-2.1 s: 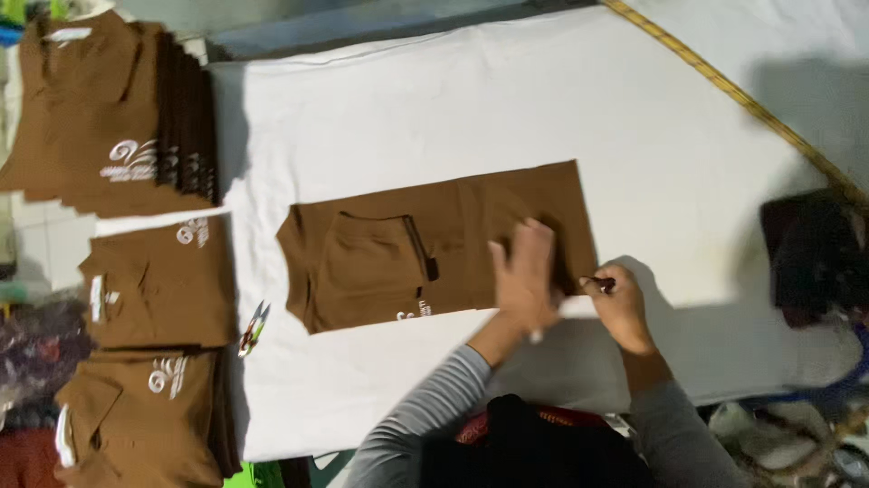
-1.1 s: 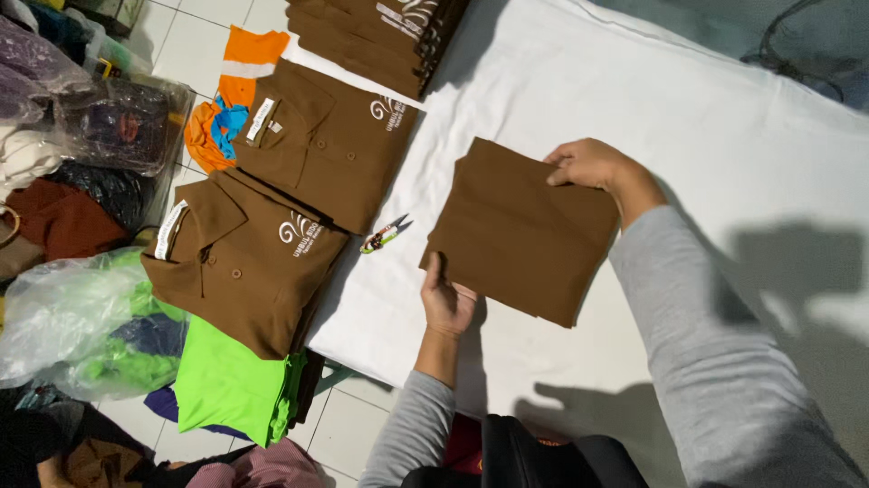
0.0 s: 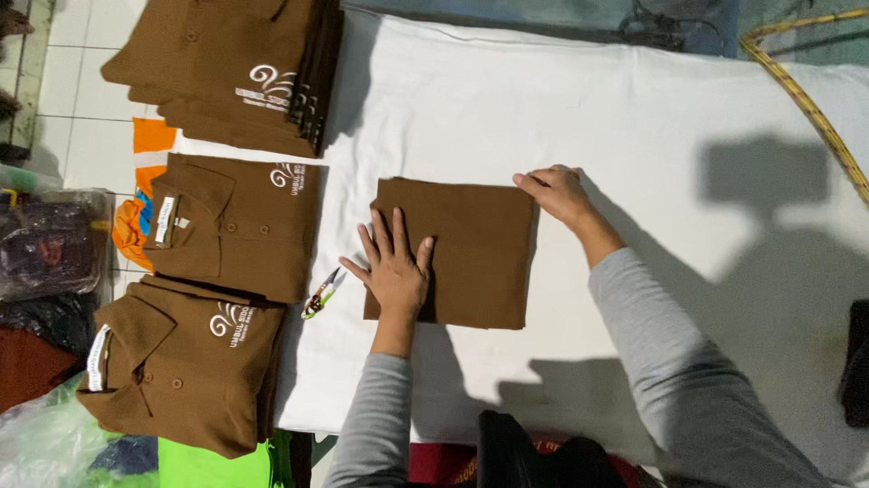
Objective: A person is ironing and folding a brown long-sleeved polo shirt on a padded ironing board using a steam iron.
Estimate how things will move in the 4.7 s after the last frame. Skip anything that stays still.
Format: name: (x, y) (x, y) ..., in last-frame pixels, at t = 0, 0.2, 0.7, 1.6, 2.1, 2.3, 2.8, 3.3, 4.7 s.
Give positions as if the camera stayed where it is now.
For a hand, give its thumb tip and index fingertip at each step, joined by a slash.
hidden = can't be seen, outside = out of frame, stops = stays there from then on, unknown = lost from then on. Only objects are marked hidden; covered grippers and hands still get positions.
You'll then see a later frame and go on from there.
brown polo shirt with white logo: (454, 253) (458, 254) (455, 248) (583, 254) (698, 302) (643, 285) (625, 282) stops
left hand: (427, 238)/(397, 209) (431, 239)/(399, 211) (376, 294)/(362, 299) (532, 223)/(574, 168) (675, 219)/(679, 220) (596, 199)/(606, 203) (569, 234)/(575, 214) (564, 222)/(571, 219) (531, 289)/(520, 290)
right hand: (516, 174)/(523, 182) (513, 187)/(518, 194) (413, 200)/(407, 169) (634, 308)/(660, 263) (636, 352)/(648, 343) (599, 333)/(595, 317) (589, 249)/(619, 244) (634, 254)/(646, 243) (668, 273)/(693, 249)

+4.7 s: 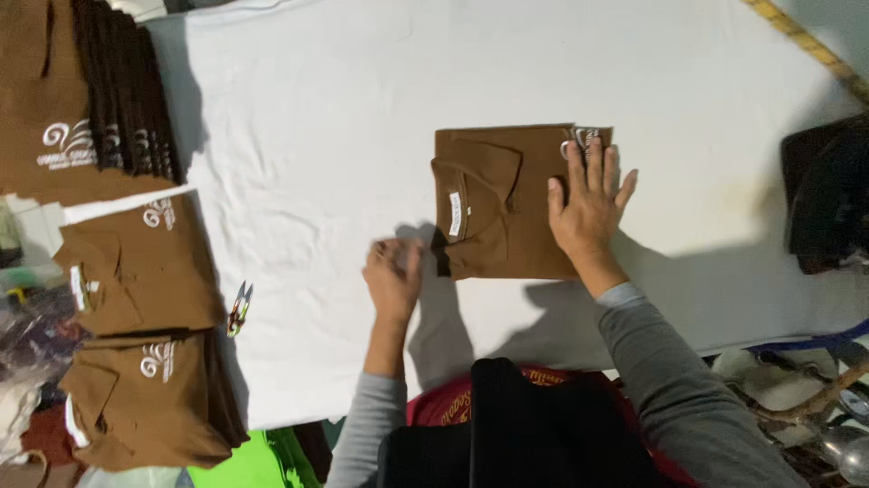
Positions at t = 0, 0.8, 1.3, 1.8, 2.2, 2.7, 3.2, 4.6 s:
steam iron with wooden handle: (834, 197) (834, 197) (834, 197) (834, 197) (852, 200) (844, 203) (828, 189) (480, 161)
left hand: (423, 242)/(417, 245) (448, 278)/(430, 269) (515, 248)/(508, 212) (541, 225)/(521, 177) (546, 230)/(523, 181) (411, 261)/(389, 248) (421, 266)/(398, 249) (447, 265)/(431, 261)
right hand: (550, 180)/(571, 145) (568, 191)/(591, 153) (573, 282)/(573, 271) (778, 253)/(787, 227) outside outside outside (478, 158)/(490, 152)

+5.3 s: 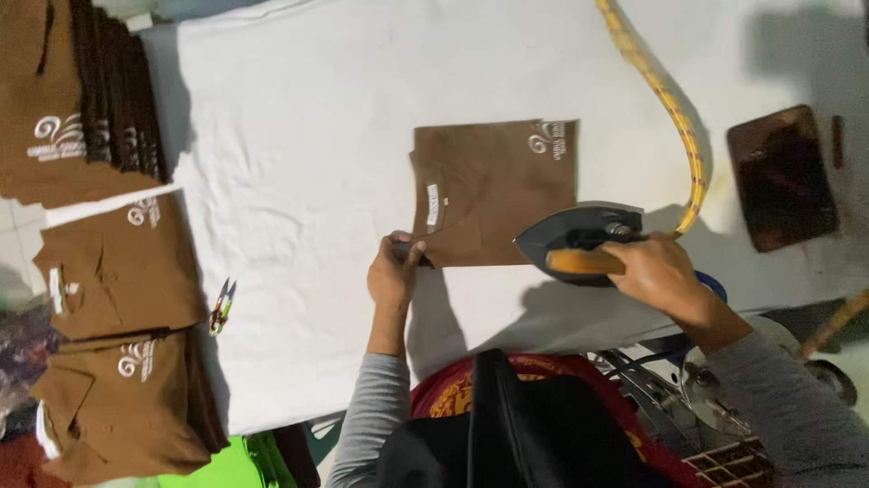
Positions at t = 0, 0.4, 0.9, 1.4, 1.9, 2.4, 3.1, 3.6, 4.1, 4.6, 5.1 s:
brown polo shirt with white logo: (494, 194) (494, 194) (494, 194) (494, 194) (484, 195) (441, 194) outside outside outside stops
steam iron with wooden handle: (581, 247) (702, 204) (808, 181) (769, 164) hidden hidden hidden hidden hidden (759, 177) (759, 177)
left hand: (423, 244)/(406, 243) (393, 274)/(382, 263) (412, 279)/(396, 270) (425, 273)/(412, 275) (429, 261)/(414, 260) (392, 261)/(367, 285) outside outside outside (313, 171)/(274, 134) (495, 382)/(510, 346)
right hand: (607, 269)/(601, 259) (732, 216)/(754, 224) outside/(846, 168) (828, 89)/(838, 157) (443, 140)/(437, 113) (462, 129)/(459, 113) outside (6, 23)/outside (312, 205)/(307, 184) (497, 325)/(519, 307) (651, 443)/(649, 435)

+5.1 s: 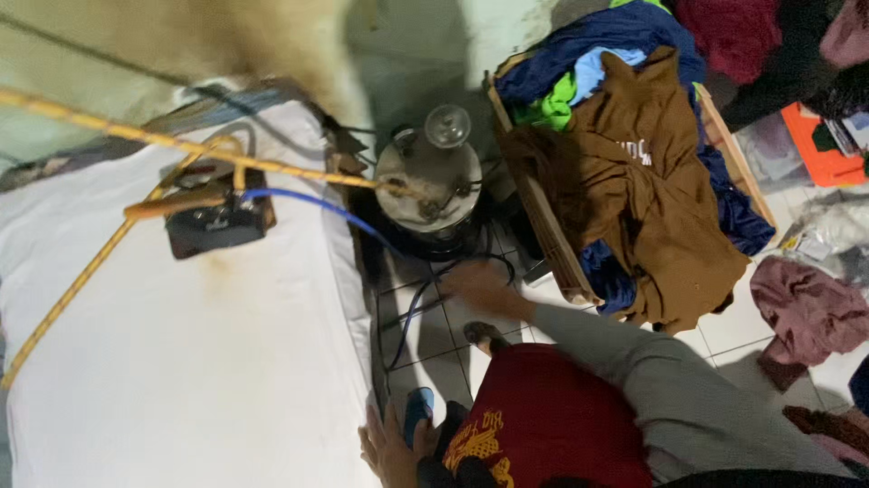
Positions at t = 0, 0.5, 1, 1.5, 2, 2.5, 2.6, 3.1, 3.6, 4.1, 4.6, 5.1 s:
brown polo shirt with white back lettering: (659, 258) (644, 234) (361, 310) outside outside outside outside outside outside outside outside outside
left hand: (422, 423)/(388, 405) (432, 359)/(416, 339) (349, 347)/(353, 361) outside outside outside outside outside outside outside outside outside
right hand: (455, 290)/(448, 292) (569, 227)/(579, 213) (419, 393)/(391, 381) outside (226, 390)/(226, 366) (264, 445)/(268, 387) (289, 412)/(282, 378) (295, 339)/(258, 333) outside outside/(268, 457) (277, 479)/(275, 480) outside

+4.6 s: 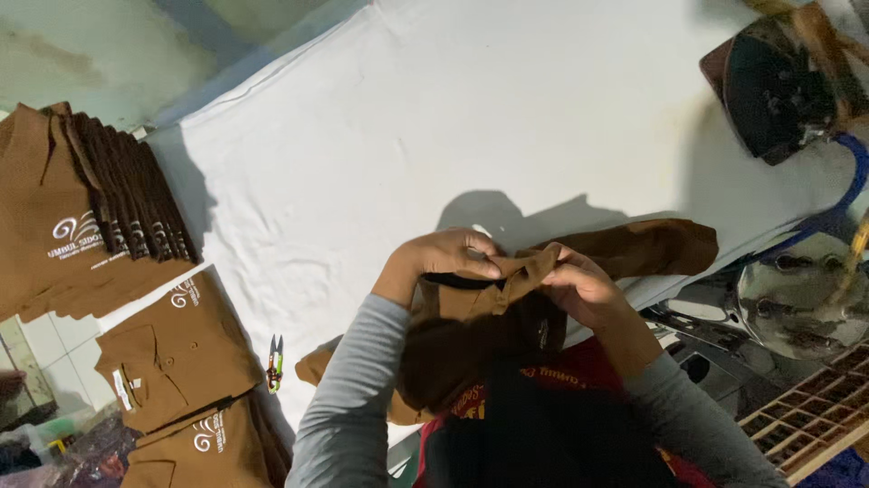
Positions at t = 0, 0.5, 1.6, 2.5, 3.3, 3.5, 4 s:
brown polo shirt with white back lettering: (482, 323) (482, 326) (453, 315) (462, 313) (478, 314) (482, 315) (474, 317)
left hand: (504, 279)/(501, 268) (490, 238)/(494, 253) (394, 254)/(393, 243) (395, 280)/(380, 287) (416, 317)/(414, 315) (411, 318)/(411, 312) (392, 322)/(375, 322)
right hand: (547, 273)/(548, 274) (540, 271)/(551, 239) (425, 252)/(423, 247) (543, 205)/(540, 202) (609, 210)/(611, 193) (615, 213)/(611, 202) (584, 206)/(584, 201)

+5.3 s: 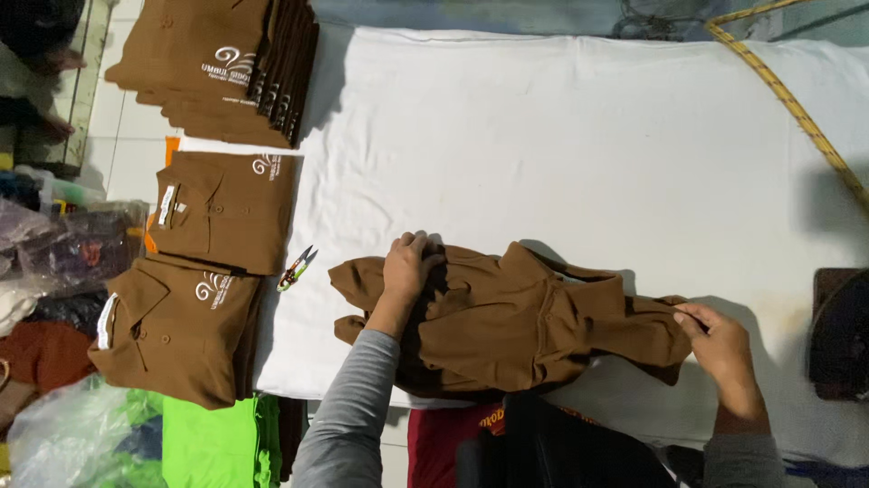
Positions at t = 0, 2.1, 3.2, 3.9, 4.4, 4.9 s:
brown polo shirt with white back lettering: (496, 319) hidden (594, 234) (552, 230) (556, 237) (543, 261)

